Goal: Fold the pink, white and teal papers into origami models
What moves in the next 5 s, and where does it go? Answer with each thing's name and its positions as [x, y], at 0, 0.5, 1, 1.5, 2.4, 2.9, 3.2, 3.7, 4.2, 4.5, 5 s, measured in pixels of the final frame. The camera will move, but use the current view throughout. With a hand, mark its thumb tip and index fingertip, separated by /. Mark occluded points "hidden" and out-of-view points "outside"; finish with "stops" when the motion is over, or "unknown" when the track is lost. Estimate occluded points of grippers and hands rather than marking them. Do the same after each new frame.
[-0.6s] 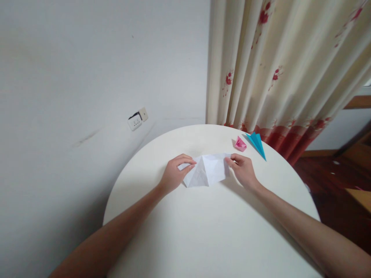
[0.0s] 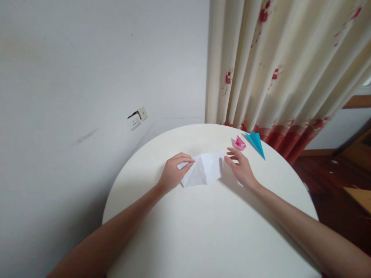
white paper: [203, 169] [202, 166] [201, 180] [211, 176] [211, 191] [212, 183] [214, 190] [217, 172] [216, 163] [208, 161] [205, 166]
left hand: [193, 163]/[196, 164] [202, 175]/[202, 156] [204, 169]/[204, 161] [212, 177]/[212, 172] [208, 175]/[212, 165] [205, 175]/[206, 160] [206, 179]/[205, 157] [196, 160]/[193, 152] [202, 173]/[200, 157] [194, 163]/[190, 154] [190, 160]/[191, 159]
right hand: [225, 156]/[226, 150] [212, 172]/[213, 157] [205, 181]/[202, 164] [211, 168]/[214, 163] [211, 167]/[214, 171] [217, 164]/[219, 168] [214, 167]/[217, 172] [227, 156]/[231, 157] [238, 149]/[236, 149] [224, 161]/[225, 147] [226, 158]/[224, 158]

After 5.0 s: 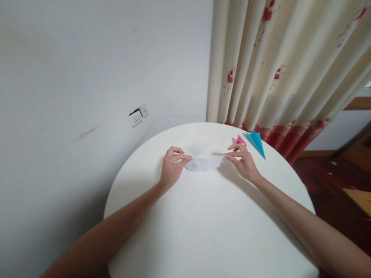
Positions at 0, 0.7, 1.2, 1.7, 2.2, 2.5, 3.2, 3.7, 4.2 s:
white paper: [205, 163] [208, 164] [206, 157] [205, 170] [206, 175] [206, 177] [203, 172] stops
left hand: [190, 157]/[191, 156] [195, 159]/[197, 159] [190, 157]/[192, 158] [193, 160]/[193, 161] [194, 164]/[191, 167] [193, 166]/[192, 167] [193, 161]/[192, 158] [199, 166]/[200, 161] [200, 165]/[203, 172]
right hand: [225, 156]/[224, 156] [228, 153]/[224, 153] [225, 158]/[223, 158] [223, 159]/[222, 162] [220, 166]/[219, 165] [219, 165]/[218, 166] [214, 170]/[214, 173] [215, 167]/[213, 169] [215, 171]/[211, 172]

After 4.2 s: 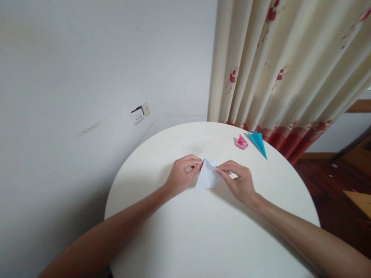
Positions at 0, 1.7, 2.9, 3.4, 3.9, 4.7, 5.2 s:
white paper: [206, 174] [198, 180] [205, 189] [211, 179] [210, 173] [208, 179] [211, 171]
left hand: [203, 164]/[206, 171] [199, 165]/[203, 167] [210, 169]/[204, 181] [212, 180]/[211, 182] [210, 176]/[209, 178] [207, 170]/[204, 178] [204, 169]/[202, 155]
right hand: [218, 171]/[215, 172] [224, 170]/[222, 172] [208, 179]/[210, 185] [214, 169]/[217, 180] [211, 176]/[214, 173] [214, 175]/[217, 181] [220, 164]/[220, 172]

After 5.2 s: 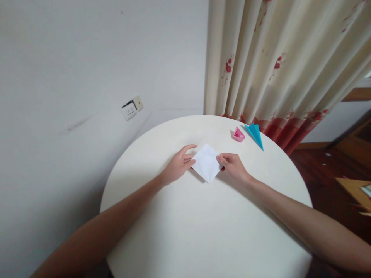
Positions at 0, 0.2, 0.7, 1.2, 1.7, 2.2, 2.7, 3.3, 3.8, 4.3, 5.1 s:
white paper: [206, 163] [207, 162] [207, 162] [206, 163] [205, 161] [204, 158] [204, 159] [203, 165] [203, 164] [201, 165] [201, 170]
left hand: [198, 161]/[197, 148] [200, 174]/[202, 152] [199, 169]/[201, 153] [199, 171]/[201, 153] [199, 167]/[198, 151] [198, 168]/[197, 149] [201, 170]/[198, 148] [195, 157]/[198, 158] [194, 156]/[191, 165] [192, 157]/[194, 162] [194, 159]/[194, 166]
right hand: [215, 156]/[215, 164] [216, 156]/[214, 159] [216, 158]/[213, 151] [216, 158]/[212, 155] [213, 162]/[210, 151] [212, 166]/[209, 149] [212, 166]/[208, 152] [214, 158]/[211, 162] [214, 159]/[216, 168] [212, 162]/[214, 171] [212, 164]/[216, 172]

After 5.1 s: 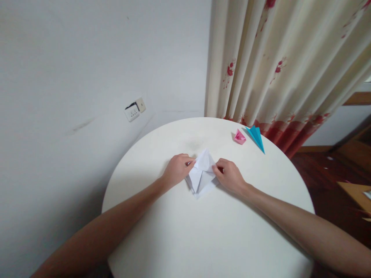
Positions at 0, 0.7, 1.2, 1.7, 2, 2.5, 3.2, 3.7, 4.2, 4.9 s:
white paper: [202, 172] [200, 172] [201, 177] [202, 177] [202, 174] [201, 176] [198, 178] [205, 177] [203, 188] [200, 191]
left hand: [195, 162]/[195, 168] [195, 167]/[197, 165] [193, 173]/[193, 174] [197, 169]/[192, 173] [195, 167]/[197, 165] [197, 168]/[192, 171] [193, 164]/[195, 158] [194, 169]/[196, 166] [196, 174]/[196, 173] [192, 179]/[199, 176]
right hand: [214, 167]/[218, 175] [213, 167]/[216, 175] [213, 173]/[214, 178] [211, 170]/[216, 177] [211, 168]/[214, 175] [211, 168]/[216, 176] [211, 163]/[205, 170] [214, 169]/[210, 169] [206, 174]/[205, 177] [206, 180]/[203, 181]

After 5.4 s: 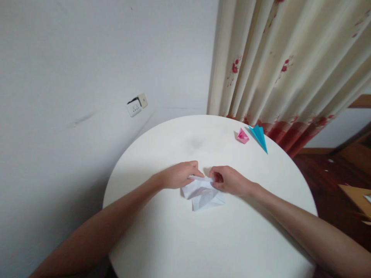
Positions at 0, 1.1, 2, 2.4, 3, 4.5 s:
white paper: [203, 192] [204, 185] stops
left hand: [192, 181]/[201, 185] [186, 178]/[197, 179] [188, 180]/[197, 183] [190, 184]/[204, 176] [199, 173]/[202, 175] [200, 180]/[202, 179]
right hand: [214, 185]/[211, 181] [223, 178]/[218, 179] [211, 176]/[211, 175] [216, 180]/[215, 183] [216, 176]/[210, 174] [217, 181]/[211, 181]

